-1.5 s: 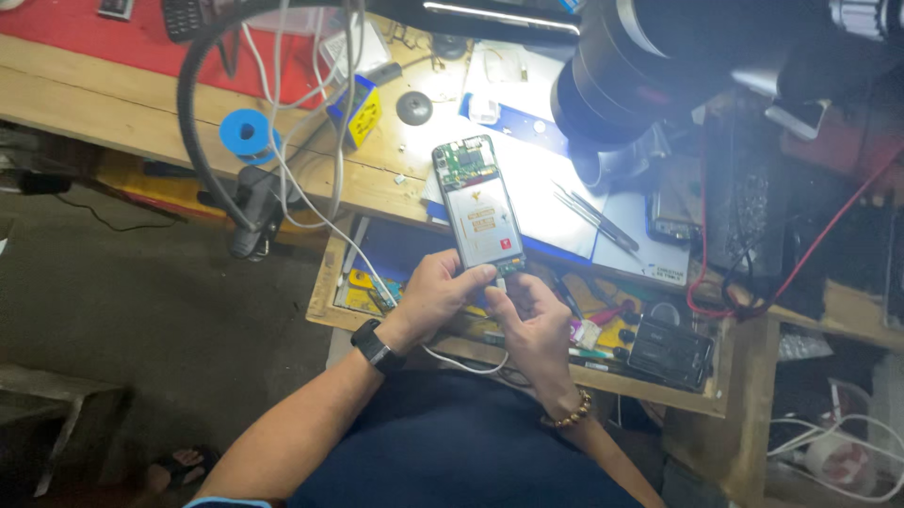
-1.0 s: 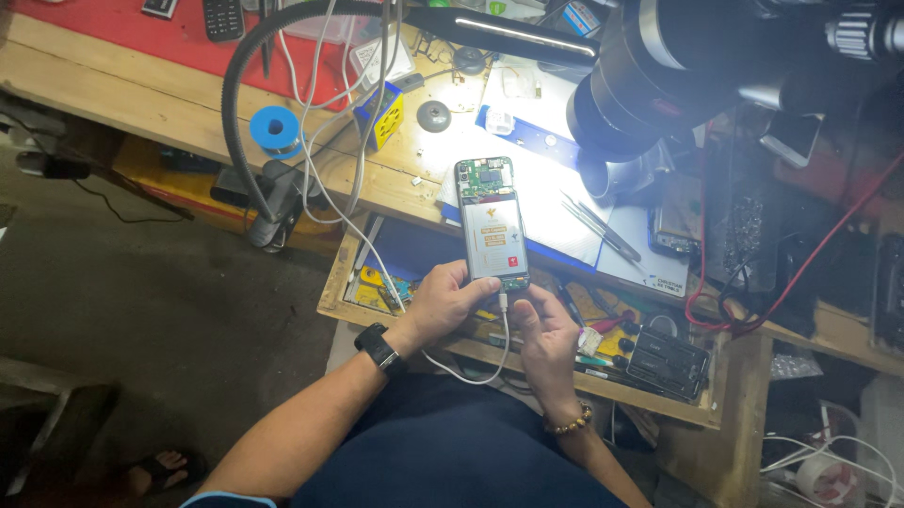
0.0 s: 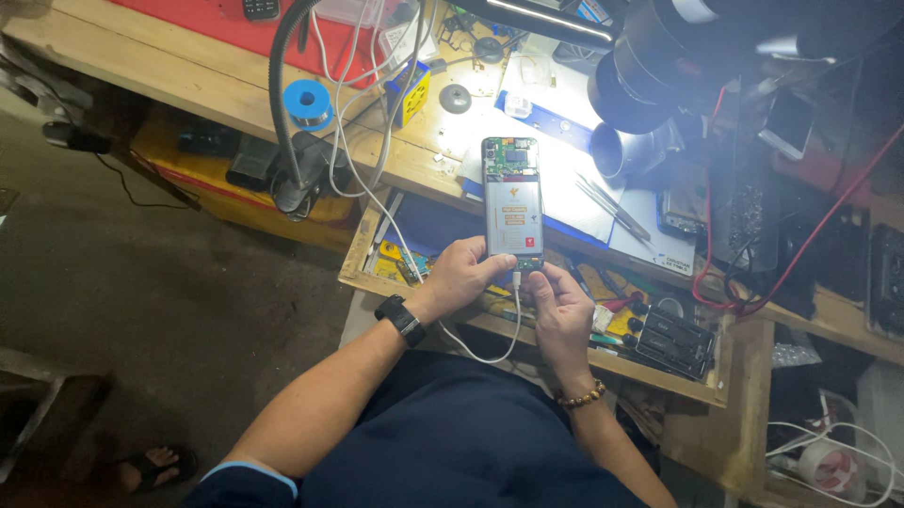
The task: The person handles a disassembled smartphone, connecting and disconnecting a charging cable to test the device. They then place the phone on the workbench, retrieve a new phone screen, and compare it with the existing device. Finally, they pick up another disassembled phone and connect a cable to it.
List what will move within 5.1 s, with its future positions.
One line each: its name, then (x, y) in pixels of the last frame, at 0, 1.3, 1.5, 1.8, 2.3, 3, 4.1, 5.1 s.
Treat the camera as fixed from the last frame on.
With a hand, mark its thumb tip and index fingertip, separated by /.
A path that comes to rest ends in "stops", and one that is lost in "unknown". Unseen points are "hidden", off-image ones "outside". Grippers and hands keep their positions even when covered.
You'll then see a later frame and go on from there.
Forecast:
opened smartphone with green board and red-marked silver battery: (513, 205) (542, 201) (550, 200) (560, 199) (554, 203) (552, 201) (529, 202) (527, 196)
opened smartphone with yellow-edged white battery: (685, 192) (685, 192) (685, 192) (685, 192) (685, 192) (685, 192) (702, 178) (699, 232)
white charging cable: (390, 223) (440, 235) (451, 224) (468, 224) (455, 220) (451, 219) (415, 221) (422, 223)
left hand: (511, 257)/(519, 253) (534, 257)/(541, 257) (543, 255)/(549, 256) (552, 257)/(558, 255) (550, 257)/(556, 256) (548, 255)/(553, 257) (528, 255)/(530, 258) (527, 252)/(532, 255)
right hand: (535, 276)/(529, 262) (560, 279)/(552, 263) (568, 281)/(563, 267) (648, 303)/(650, 284) (697, 265)/(724, 234) (712, 232)/(731, 254) (675, 188)/(714, 206) (695, 280)/(725, 295)

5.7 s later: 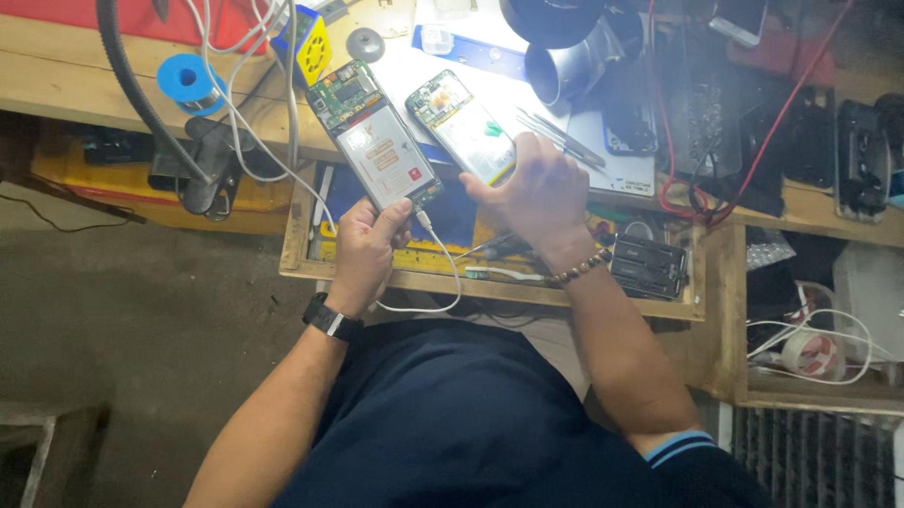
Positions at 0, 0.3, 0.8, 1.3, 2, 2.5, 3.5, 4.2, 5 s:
opened smartphone with green board and red-marked silver battery: (374, 138) (388, 139) (404, 140) (392, 146) (389, 153) (389, 153) (389, 156) (392, 155) (408, 159)
white charging cable: (314, 193) (327, 198) (341, 201) (314, 206) (304, 207) (303, 207) (300, 209) (302, 208) (312, 215)
left hand: (404, 200)/(413, 200) (415, 203)/(424, 201) (427, 206)/(435, 206) (415, 211)/(427, 210) (412, 218)/(423, 215) (412, 217)/(423, 213) (413, 219)/(423, 214) (413, 220)/(424, 215) (425, 224)/(435, 226)
right hand: (465, 183)/(517, 158) (480, 216)/(520, 180) (486, 265)/(497, 260) (474, 271)/(484, 267) (471, 278)/(480, 272) (471, 279)/(480, 273) (469, 279)/(478, 273) (471, 280)/(480, 274) (484, 245)/(475, 224)

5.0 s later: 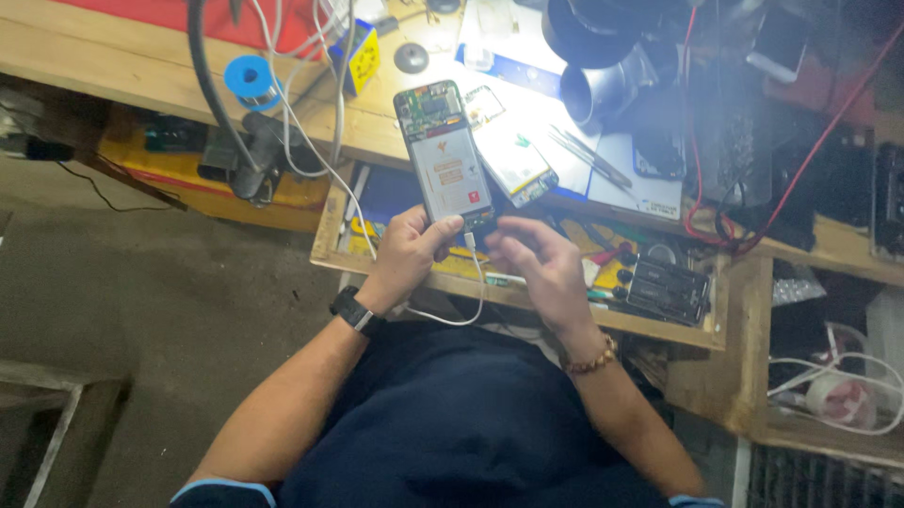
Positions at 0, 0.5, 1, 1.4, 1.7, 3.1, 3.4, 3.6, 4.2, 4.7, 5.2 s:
opened smartphone with green board and red-marked silver battery: (445, 158) (472, 167) (473, 178) (444, 154) (438, 162) (433, 173) (432, 175) (424, 176) (398, 182) (409, 185) (419, 179)
white charging cable: (353, 202) (364, 204) (361, 200) (365, 199) (371, 187) (344, 177) (339, 179) stops
left hand: (456, 219)/(464, 223) (471, 231)/(479, 229) (463, 208)/(425, 162) (455, 169)/(431, 127) (390, 151)/(459, 144) (378, 167)/(458, 164) (375, 169)/(457, 165) (369, 169)/(448, 161) (351, 163)/(418, 154) (368, 169)/(440, 169) (374, 163)/(449, 160)
right hand: (509, 243)/(502, 224) (488, 226)/(485, 208) (481, 239)/(484, 217) (449, 266)/(463, 217) (426, 308)/(449, 248) (423, 300)/(437, 267) (420, 299)/(435, 269) (417, 297)/(431, 273) (388, 269)/(420, 204) (376, 309)/(413, 217) (387, 302)/(430, 220)

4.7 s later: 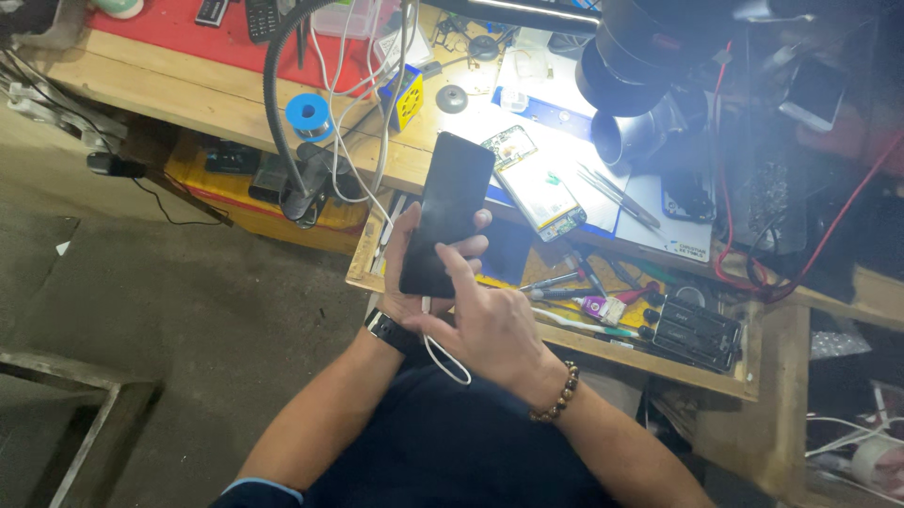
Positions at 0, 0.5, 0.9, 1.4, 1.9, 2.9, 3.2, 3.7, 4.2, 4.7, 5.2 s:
opened smartphone with green board and red-marked silver battery: (446, 214) (454, 211) (455, 209) (471, 195) (472, 188) (469, 186) (470, 188) (468, 192) (470, 194) (456, 194) (456, 191)
white charging cable: (379, 207) (381, 206) (381, 205) (381, 229) (384, 230) (386, 228) (386, 229) (376, 227) (379, 228) (385, 232) (381, 236)
left hand: (411, 199)/(474, 202) (417, 194)/(484, 194) (420, 195)/(482, 191) (458, 197)/(438, 150) (467, 265)/(461, 223) (465, 260)/(463, 224) (464, 260)/(464, 222) (459, 271)/(460, 221) (456, 268)/(464, 228) (480, 257)/(470, 230) (484, 254)/(470, 228)
right hand: (408, 326)/(448, 244) (418, 320)/(462, 247) (415, 323)/(465, 241) (474, 268)/(468, 250) (487, 257)/(475, 235) (490, 260)/(472, 233) (493, 260)/(474, 237) (490, 266)/(469, 238) (492, 267)/(470, 240) (484, 268)/(504, 244) (492, 278)/(508, 264)

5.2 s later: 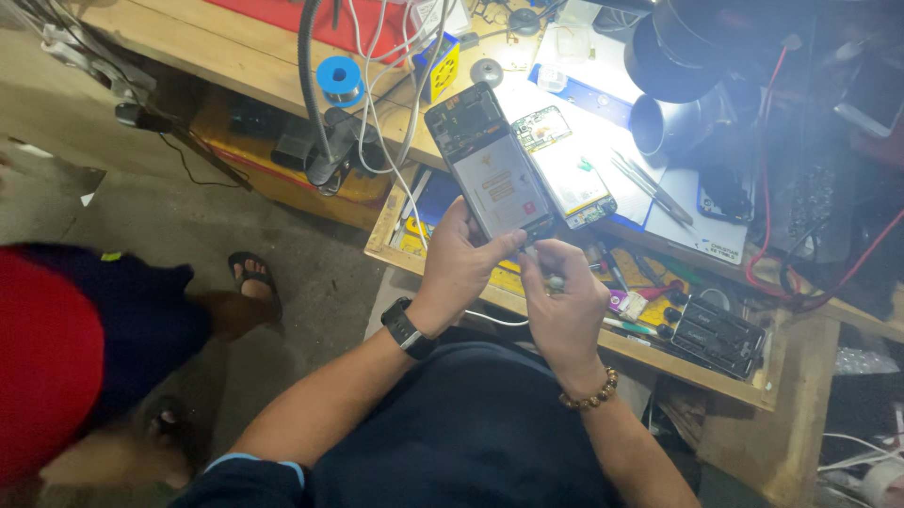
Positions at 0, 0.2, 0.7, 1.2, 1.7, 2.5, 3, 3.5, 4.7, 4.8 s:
opened smartphone with green board and red-marked silver battery: (492, 165) (500, 166) (434, 157) (231, 37) (235, 27) (271, 24) (256, 15) stops
white charging cable: (412, 205) (409, 204) (443, 317) (389, 246) (378, 257) (404, 245) (500, 219) (494, 209) stops
left hand: (518, 233)/(505, 205) (519, 236)/(506, 203) (460, 242)/(442, 198) (218, 108)/(210, 76) (242, 12)/(230, 8) outside/(288, 5) (521, 278)/(538, 260) (609, 202)/(610, 218) (606, 207)/(608, 209) (606, 207)/(607, 208)
right hand: (524, 258)/(541, 245) (524, 257)/(540, 251) (503, 287)/(516, 283) (514, 361)/(522, 350) (634, 482)/(617, 491) (520, 463)/(531, 451) (640, 265)/(647, 249) (624, 224)/(627, 216) stops

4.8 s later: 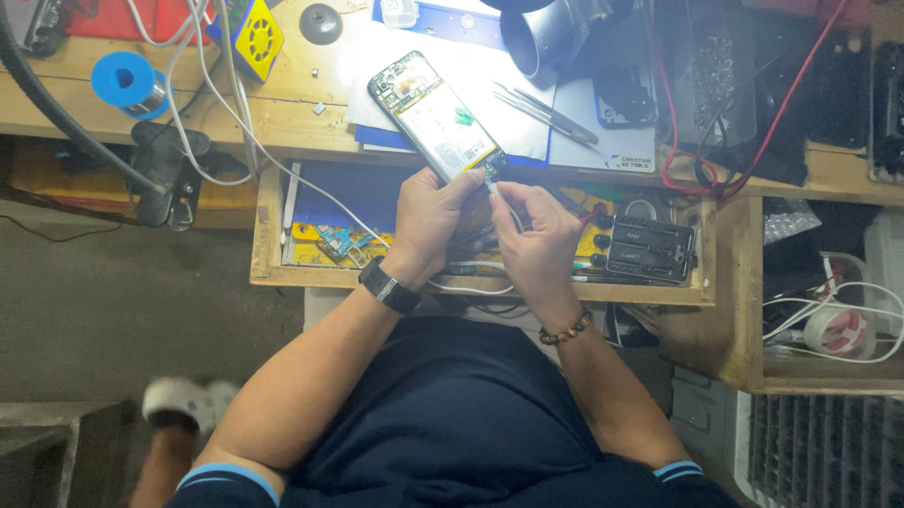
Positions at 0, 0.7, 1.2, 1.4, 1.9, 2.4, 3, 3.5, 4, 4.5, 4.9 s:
opened smartphone with yellow-edged white battery: (436, 120) (434, 129) (429, 130) (425, 132) (425, 133) (425, 132) (420, 133) (418, 136) (423, 133) stops
white charging cable: (343, 213) (308, 211) (306, 214) (303, 219) (295, 221) (309, 228) (282, 219) (278, 225) (289, 223) (319, 216) (308, 220)
left hand: (478, 172)/(483, 170) (459, 183)/(468, 181) (443, 182)/(460, 188) (444, 188)/(458, 191) (443, 198)/(448, 203) (420, 188)/(439, 206) (399, 185)/(430, 193) (391, 191)/(421, 196) (404, 186)/(426, 198) (425, 177)/(447, 192) (416, 181)/(440, 197)
right hand: (495, 196)/(500, 186) (480, 217)/(501, 185) (509, 223)/(517, 203) (513, 202)/(521, 182) (528, 238)/(531, 230) (519, 227)/(518, 213) (361, 94)/(362, 83) (375, 98)/(371, 86) (425, 279)/(429, 271) outside (555, 237)/(565, 233)

